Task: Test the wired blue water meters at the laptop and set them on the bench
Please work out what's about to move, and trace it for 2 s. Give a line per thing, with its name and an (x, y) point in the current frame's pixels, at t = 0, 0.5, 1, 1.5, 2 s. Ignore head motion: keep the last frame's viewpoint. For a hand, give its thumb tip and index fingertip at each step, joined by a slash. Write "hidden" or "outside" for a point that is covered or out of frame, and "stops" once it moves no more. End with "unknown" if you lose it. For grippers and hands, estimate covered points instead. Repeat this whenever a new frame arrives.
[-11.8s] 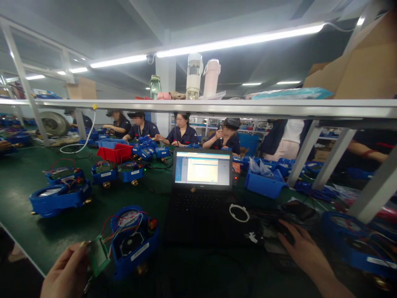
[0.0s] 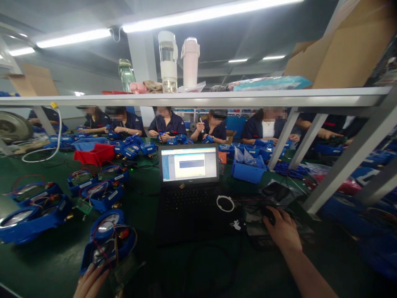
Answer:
blue water meter with wired circuit board: hidden hidden (110, 243) (108, 249) (103, 252)
black computer mouse: (269, 215) (269, 217) (269, 216) (278, 237) (278, 237)
right hand: (266, 215)/(267, 207) (265, 216)/(266, 207) (264, 214)/(266, 206) outside/(181, 295) outside

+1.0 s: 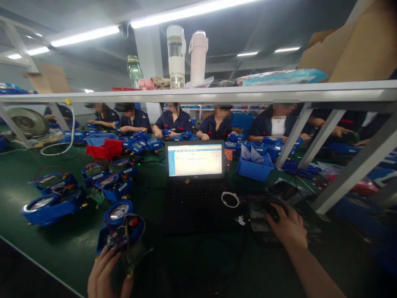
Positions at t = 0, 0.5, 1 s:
blue water meter with wired circuit board: (120, 230) (119, 234) (115, 237)
black handheld barcode scanner: hidden (171, 294) outside
black computer mouse: (273, 213) (282, 232) (282, 232)
left hand: (127, 271)/(117, 254) (119, 269)/(115, 259) (93, 253)/(103, 257)
right hand: (268, 211)/(271, 203) outside/(185, 281) outside

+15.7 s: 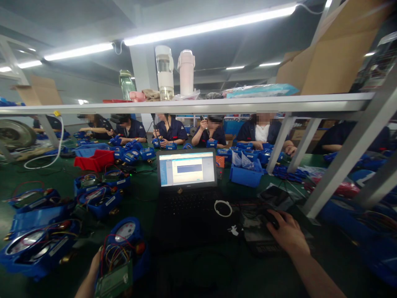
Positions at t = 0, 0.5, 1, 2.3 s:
black computer mouse: (272, 219) (273, 220) (271, 221) (274, 234)
right hand: (270, 220)/(269, 210) (270, 220)/(269, 210) (269, 222)/(268, 211) outside/(176, 285)

